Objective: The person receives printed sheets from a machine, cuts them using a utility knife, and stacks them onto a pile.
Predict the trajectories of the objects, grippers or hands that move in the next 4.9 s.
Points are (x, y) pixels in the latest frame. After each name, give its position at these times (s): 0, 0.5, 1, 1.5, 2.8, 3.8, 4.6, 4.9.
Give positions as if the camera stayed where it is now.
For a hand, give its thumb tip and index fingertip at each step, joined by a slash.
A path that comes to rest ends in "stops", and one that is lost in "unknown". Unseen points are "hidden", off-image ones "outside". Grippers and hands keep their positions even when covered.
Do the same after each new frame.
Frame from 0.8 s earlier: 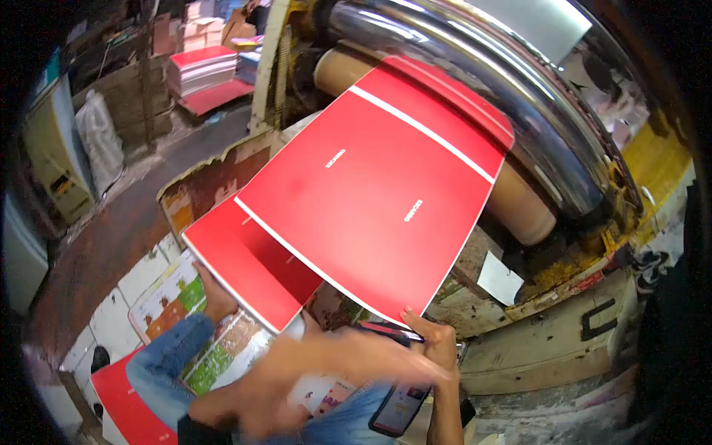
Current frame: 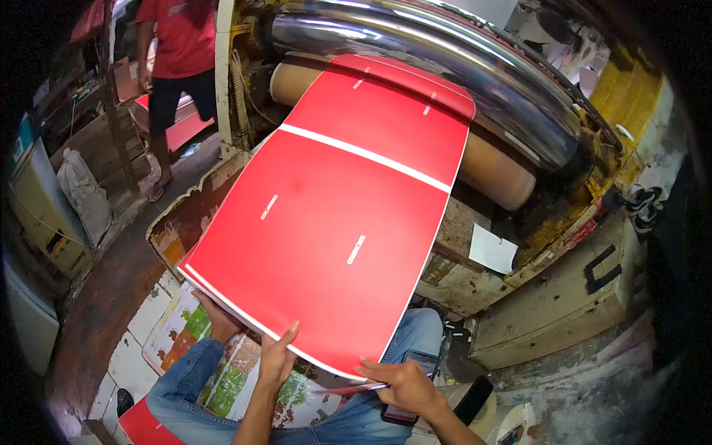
purple utility knife: (354, 388) (450, 247) (452, 212) (437, 228) (397, 320) (475, 183) (484, 136) (485, 144)
red printed sheet: (314, 236) (293, 265) (296, 261) (262, 281) (126, 398) stops
red printed sheet: (378, 117) (378, 117) (399, 112) (378, 133) (331, 163) (338, 185) (293, 215) (269, 224)
red printed sheet: hidden hidden hidden (405, 85) (405, 85) (405, 85) (404, 78) (414, 101)
left hand: (292, 322)/(288, 309) (269, 362)/(258, 345) (282, 358)/(268, 349) (245, 342)/(240, 336) (325, 260)/(318, 249) (308, 286)/(294, 280) (277, 315)/(253, 315) (276, 316)/(252, 331)
right hand: (374, 387)/(360, 367) (452, 232)/(446, 230) (456, 205)/(450, 186) (430, 227)/(425, 218) (414, 325)/(395, 304) (477, 170)/(473, 175) (480, 136)/(470, 121) (471, 142)/(463, 134)

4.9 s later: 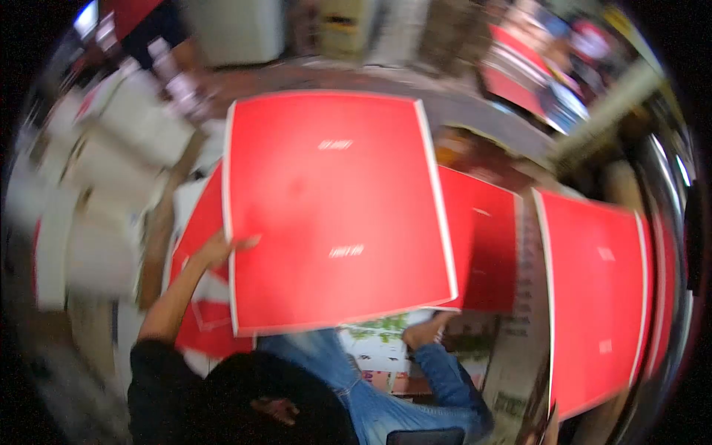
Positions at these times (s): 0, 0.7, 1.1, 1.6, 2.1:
purple utility knife: (507, 438) (482, 441) outside outside outside
red printed sheet: (337, 206) (256, 222) (282, 216) stops
red printed sheet: (595, 300) (574, 301) (588, 309) (572, 314) (563, 306)
left hand: (257, 241)/(256, 230) (255, 268)/(252, 261) (404, 272)/(411, 261) (487, 363)/(492, 353) (469, 346)/(474, 332)
right hand: (547, 411)/(560, 396) (479, 442)/(502, 426) outside/(473, 434) outside (606, 440)/(597, 435)

